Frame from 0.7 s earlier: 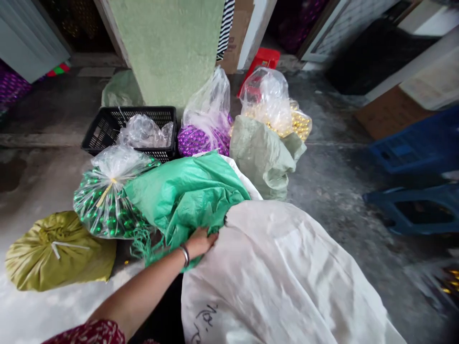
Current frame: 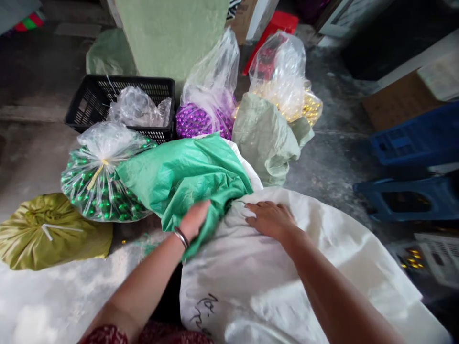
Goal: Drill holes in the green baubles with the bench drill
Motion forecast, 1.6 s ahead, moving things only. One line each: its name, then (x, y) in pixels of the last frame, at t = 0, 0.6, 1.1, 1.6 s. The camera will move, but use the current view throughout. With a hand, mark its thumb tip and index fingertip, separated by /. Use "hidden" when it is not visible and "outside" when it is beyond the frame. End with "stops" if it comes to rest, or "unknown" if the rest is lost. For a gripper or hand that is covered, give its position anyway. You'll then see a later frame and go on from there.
large white sack with black writing: (283, 272) (292, 273) stops
right hand: (246, 218)/(244, 207) (259, 253)/(254, 256) (269, 279)/(260, 274) (272, 299)/(262, 297)

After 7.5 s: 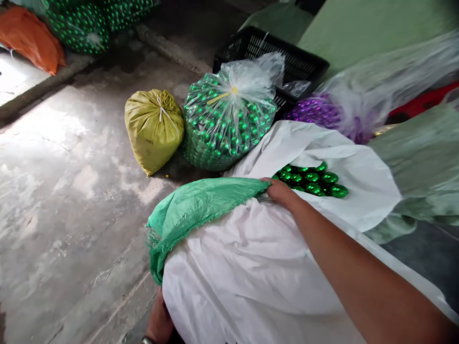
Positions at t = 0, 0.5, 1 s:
green woven sack: (197, 208) (198, 209) (205, 220)
large white sack with black writing: (269, 277) (273, 285) (296, 295)
right hand: (253, 185)/(257, 188) (256, 201)/(257, 199) (258, 193)/(256, 194)

